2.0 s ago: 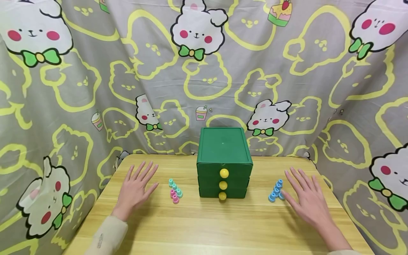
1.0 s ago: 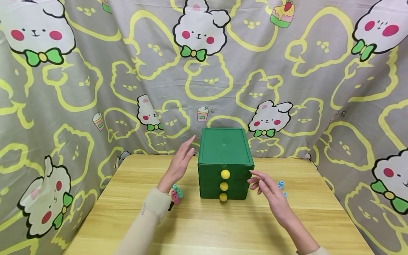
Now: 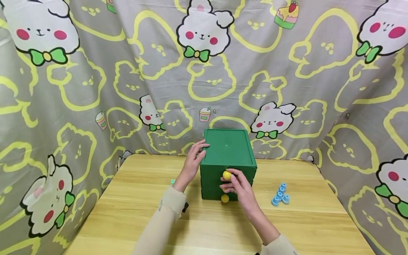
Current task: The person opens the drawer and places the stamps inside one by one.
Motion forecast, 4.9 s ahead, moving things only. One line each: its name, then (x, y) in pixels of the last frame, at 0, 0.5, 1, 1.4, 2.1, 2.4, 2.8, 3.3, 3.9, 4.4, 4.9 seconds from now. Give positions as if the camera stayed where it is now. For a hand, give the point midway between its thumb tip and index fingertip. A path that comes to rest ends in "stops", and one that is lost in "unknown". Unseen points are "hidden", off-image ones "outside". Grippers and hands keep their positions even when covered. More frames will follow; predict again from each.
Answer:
green top drawer with yellow knob: (228, 172) (228, 172) (228, 173) (228, 173) (229, 178) (229, 182) (230, 187) (230, 197) (232, 207) (232, 210) (232, 212)
right hand: (230, 174) (227, 174) (227, 174) (228, 176) (228, 182) (228, 186) (229, 192) (230, 202) (231, 212) (231, 216) (231, 217)

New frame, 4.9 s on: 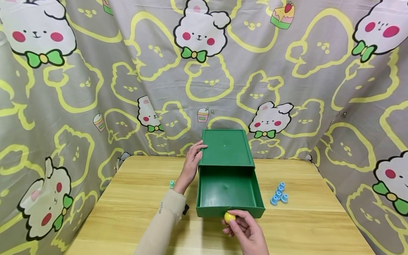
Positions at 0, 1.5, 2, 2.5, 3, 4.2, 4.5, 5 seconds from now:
right hand: (229, 217) (287, 191) (296, 185) (295, 189) (287, 193) (283, 200) (284, 199) (285, 193)

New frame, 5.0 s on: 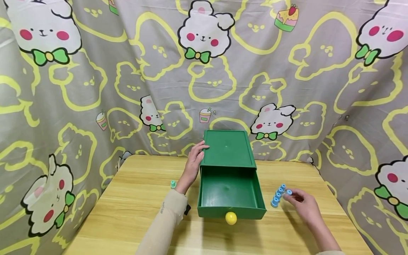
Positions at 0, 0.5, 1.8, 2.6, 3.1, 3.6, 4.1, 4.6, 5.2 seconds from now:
small blue stamp: (288, 194) (285, 186) (263, 169) (238, 165) (227, 166) (220, 167) (217, 170) (215, 177) (213, 184)
right hand: (286, 194) (282, 185) (261, 169) (235, 166) (223, 167) (217, 167) (214, 171) (211, 178) (210, 186)

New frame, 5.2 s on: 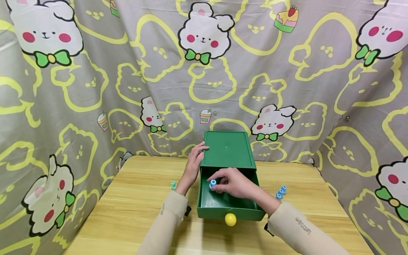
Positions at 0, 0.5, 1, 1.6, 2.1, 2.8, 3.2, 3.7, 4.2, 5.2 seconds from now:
right hand: (210, 187) (211, 185) (210, 184) (210, 182) (209, 182) (228, 178) (261, 167) (291, 171) (298, 180) (286, 189)

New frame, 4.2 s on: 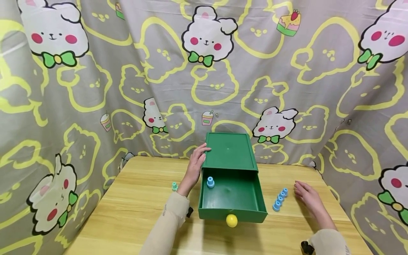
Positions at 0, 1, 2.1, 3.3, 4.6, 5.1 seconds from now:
small blue stamp: (284, 192) (284, 192) (284, 192) (286, 185) (264, 168) (260, 166)
right hand: (299, 183) (288, 191) (287, 196) (288, 187) (268, 171) (263, 167)

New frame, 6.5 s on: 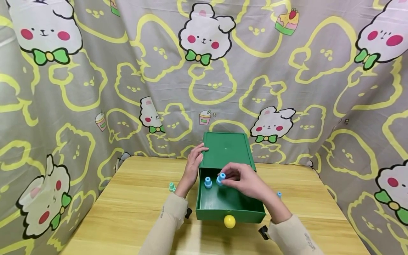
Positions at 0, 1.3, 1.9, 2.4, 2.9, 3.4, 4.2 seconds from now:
right hand: (221, 181) (221, 189) (222, 188) (220, 186) (220, 184) (222, 184) (260, 169)

